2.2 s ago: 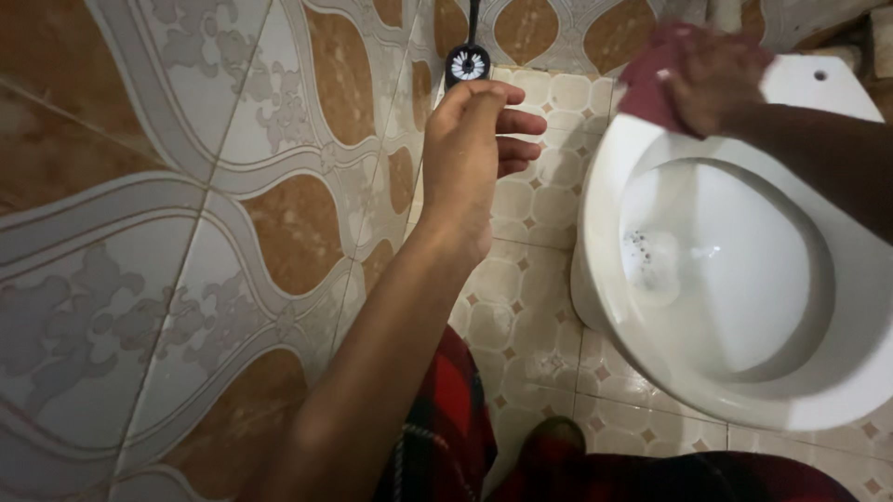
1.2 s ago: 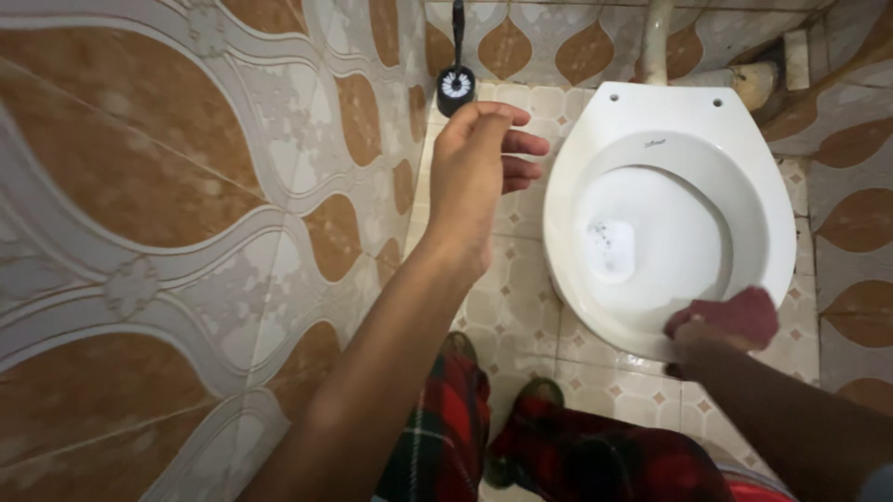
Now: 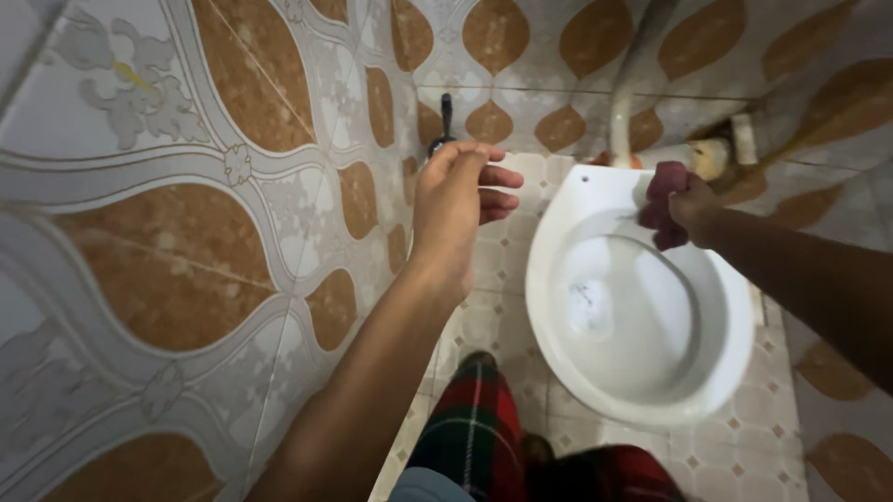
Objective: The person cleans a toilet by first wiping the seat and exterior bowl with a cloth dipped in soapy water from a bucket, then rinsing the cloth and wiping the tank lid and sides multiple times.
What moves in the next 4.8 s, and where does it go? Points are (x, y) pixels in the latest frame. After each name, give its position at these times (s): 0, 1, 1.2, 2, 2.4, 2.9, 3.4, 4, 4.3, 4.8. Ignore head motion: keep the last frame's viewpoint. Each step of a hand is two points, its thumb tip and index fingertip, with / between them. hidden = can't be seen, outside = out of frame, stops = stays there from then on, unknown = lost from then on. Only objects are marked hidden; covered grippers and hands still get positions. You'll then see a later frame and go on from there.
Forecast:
maroon cleaning cloth: (667, 204) outside outside outside outside outside outside outside outside outside
left hand: (477, 152)/(495, 157) outside outside outside outside outside outside outside outside outside
right hand: (673, 197)/(657, 193) outside outside outside outside outside outside outside outside outside

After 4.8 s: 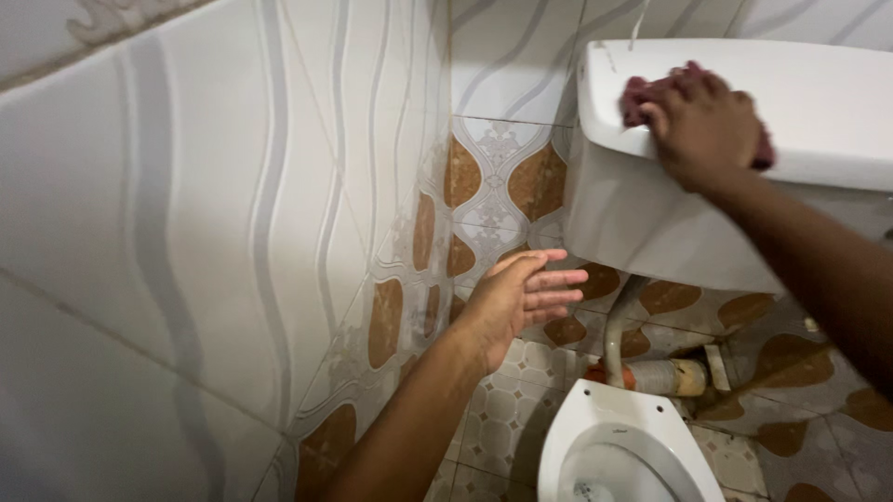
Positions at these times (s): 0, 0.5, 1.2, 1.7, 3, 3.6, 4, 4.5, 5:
maroon cleaning cloth: (681, 109) (595, 156) (857, 148) (641, 126) outside (707, 123) (607, 198) (667, 480) outside
left hand: (536, 254)/(563, 256) (535, 239)/(562, 241) (548, 245)/(575, 249) (560, 244)/(588, 248) (709, 305)/(733, 304) (611, 337)/(633, 324) (553, 362)/(584, 348) (603, 479)/(644, 467) outside
right hand: (648, 107)/(662, 88) (598, 129)/(576, 122) (859, 147)/(845, 139) (612, 132)/(603, 110) outside (668, 133)/(642, 117) (578, 191)/(548, 193) (671, 419)/(648, 369) outside

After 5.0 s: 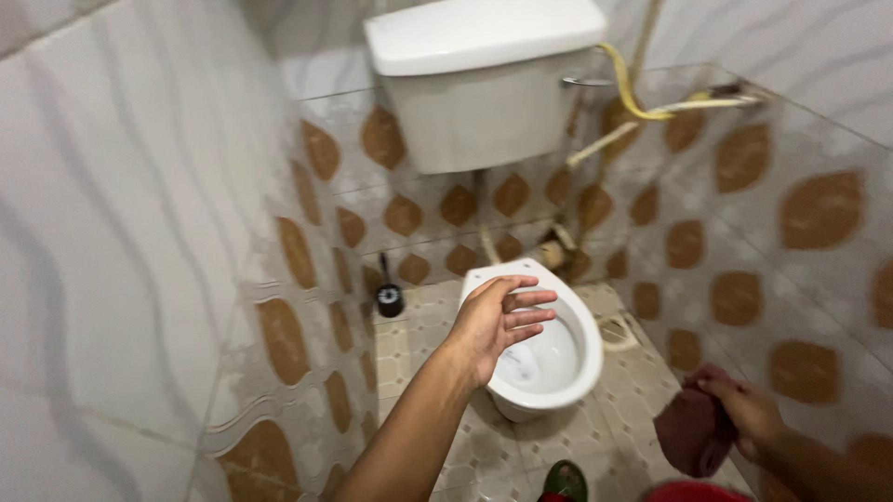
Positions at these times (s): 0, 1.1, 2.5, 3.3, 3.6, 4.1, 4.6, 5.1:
maroon cleaning cloth: (694, 425) outside hidden hidden hidden hidden hidden hidden
left hand: (512, 280)/(534, 283) (638, 494)/(647, 497) (604, 381)/(611, 386) (523, 341)/(539, 338) (517, 329)/(534, 325) (513, 323)/(535, 317) (507, 312)/(525, 307) (497, 314)/(517, 308)
right hand: (703, 380)/(697, 382) (800, 496)/(780, 484) (760, 354)/(701, 370) (730, 286)/(658, 309) (733, 263)/(658, 287) (746, 253)/(665, 276) (738, 245)/(659, 267) (729, 250)/(654, 273)

